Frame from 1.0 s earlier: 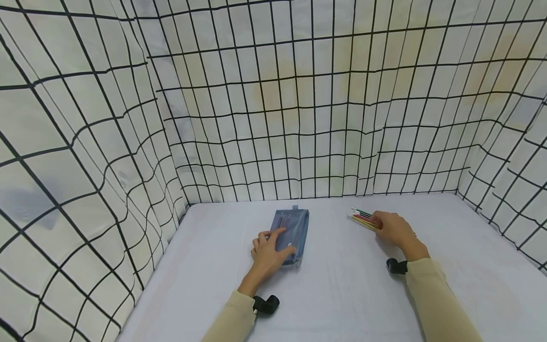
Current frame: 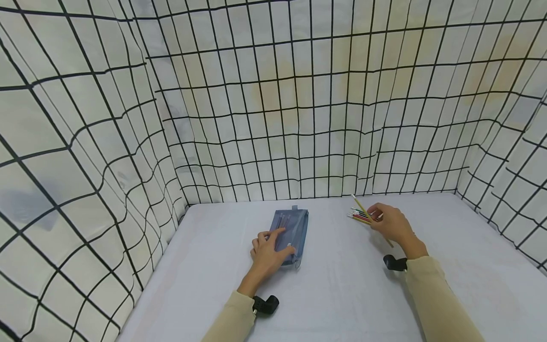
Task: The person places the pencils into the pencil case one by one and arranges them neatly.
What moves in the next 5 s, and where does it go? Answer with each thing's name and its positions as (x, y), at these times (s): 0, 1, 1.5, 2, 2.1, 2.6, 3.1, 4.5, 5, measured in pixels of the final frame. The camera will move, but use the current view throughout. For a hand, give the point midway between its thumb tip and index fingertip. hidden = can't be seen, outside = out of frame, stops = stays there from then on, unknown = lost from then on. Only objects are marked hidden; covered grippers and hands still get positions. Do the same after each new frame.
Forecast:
yellow pencil: (373, 221) (363, 224) (357, 225) (347, 229) (345, 231) (331, 239) (319, 242) (299, 237) (296, 238)
right hand: (358, 218) (350, 216) (345, 217) (335, 222) (332, 224) (318, 232) (306, 236) (288, 228) (286, 230)

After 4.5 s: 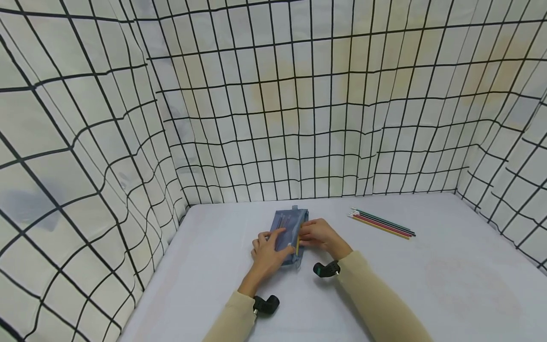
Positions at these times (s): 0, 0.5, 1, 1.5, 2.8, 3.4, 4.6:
right hand: (289, 228) (286, 230) (295, 229) (323, 226) (362, 222) (364, 225) (357, 222)

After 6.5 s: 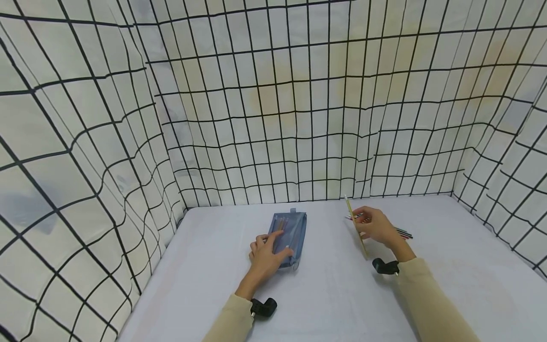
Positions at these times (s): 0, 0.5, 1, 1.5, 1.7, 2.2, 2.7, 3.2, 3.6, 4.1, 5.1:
orange-yellow pencil: (356, 227) (348, 231) (337, 236) (329, 241) (325, 242) (316, 246) (306, 242) (300, 238) (299, 238) (296, 238) hidden
right hand: (343, 219) (335, 222) (325, 227) (317, 232) (313, 234) (303, 238) (294, 234) (289, 230) (288, 230) (286, 231) (312, 228)

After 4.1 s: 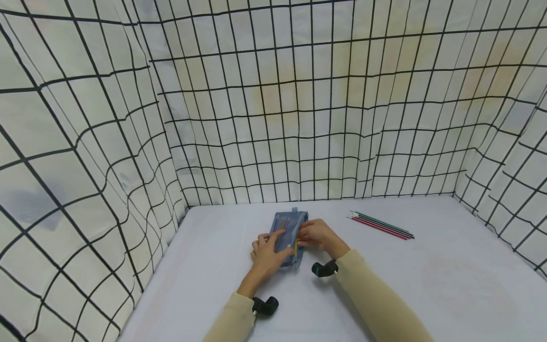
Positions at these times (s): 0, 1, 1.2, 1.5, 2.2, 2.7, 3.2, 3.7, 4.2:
right hand: (288, 230) (313, 227) (324, 226) (338, 222) (359, 222) (363, 225) (364, 228) (362, 230) (358, 227)

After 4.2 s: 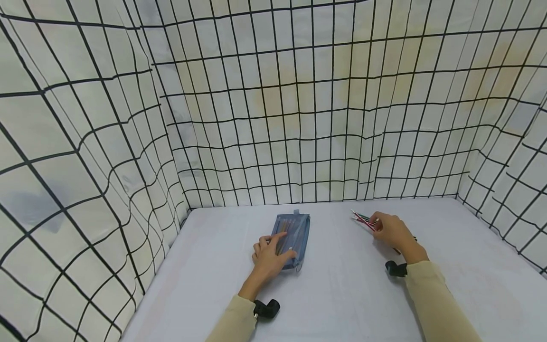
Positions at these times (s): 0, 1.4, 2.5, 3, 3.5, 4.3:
red pencil: (376, 233) (362, 229) (347, 234) (335, 239) (324, 245) (309, 244)
right hand: (360, 229) (348, 222) (333, 227) (323, 233) (312, 239) (298, 238)

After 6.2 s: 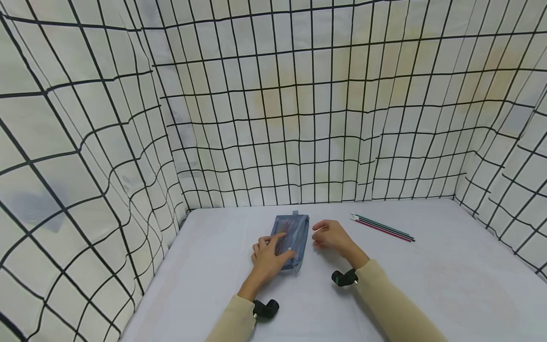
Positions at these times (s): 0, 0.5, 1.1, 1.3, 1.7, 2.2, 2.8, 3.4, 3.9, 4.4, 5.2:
red pencil: (382, 230) (382, 230) (382, 230) (382, 230) (382, 230) (381, 232) (380, 236) (378, 231) (373, 224) (368, 225) (359, 229)
right hand: (303, 233) (333, 227) (356, 224) (359, 225) (365, 227) (367, 229) (366, 232) (362, 225) (359, 218) (354, 215) (346, 221)

